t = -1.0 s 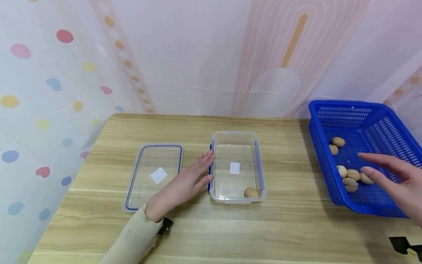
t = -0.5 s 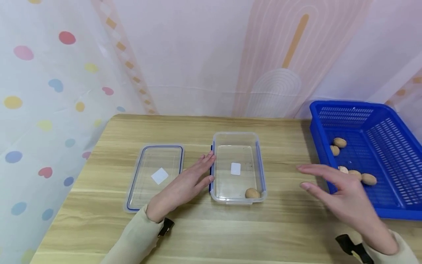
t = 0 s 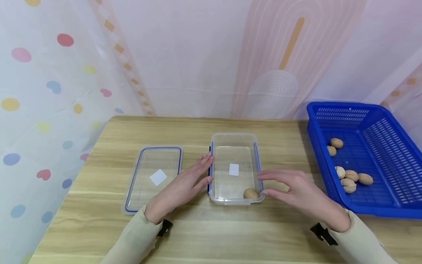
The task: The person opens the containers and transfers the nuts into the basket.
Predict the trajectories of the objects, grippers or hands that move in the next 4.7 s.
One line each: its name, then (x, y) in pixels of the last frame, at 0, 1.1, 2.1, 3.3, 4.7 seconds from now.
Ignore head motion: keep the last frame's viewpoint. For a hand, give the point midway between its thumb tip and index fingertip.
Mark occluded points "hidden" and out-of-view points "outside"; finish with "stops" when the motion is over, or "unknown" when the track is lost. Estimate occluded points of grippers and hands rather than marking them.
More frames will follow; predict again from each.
light brown walnut: (251, 194) (249, 194) (243, 188) (239, 189) (255, 181)
right hand: (250, 183) (236, 188) (233, 179) (227, 187) (243, 178)

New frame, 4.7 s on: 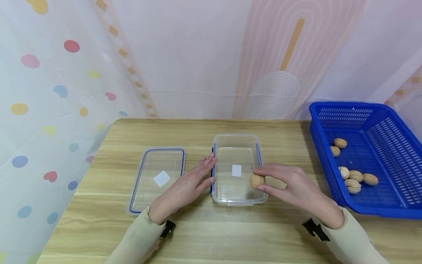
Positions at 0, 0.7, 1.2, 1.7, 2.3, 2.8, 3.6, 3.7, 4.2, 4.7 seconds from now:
light brown walnut: (258, 181) (284, 175) (311, 172) (341, 168) (368, 164) (376, 164) (378, 163) (377, 162) (385, 164) (387, 146)
right hand: (246, 178) (273, 174) (300, 171) (331, 163) (358, 157) (367, 158) (367, 157) (363, 156) (372, 156) (372, 137)

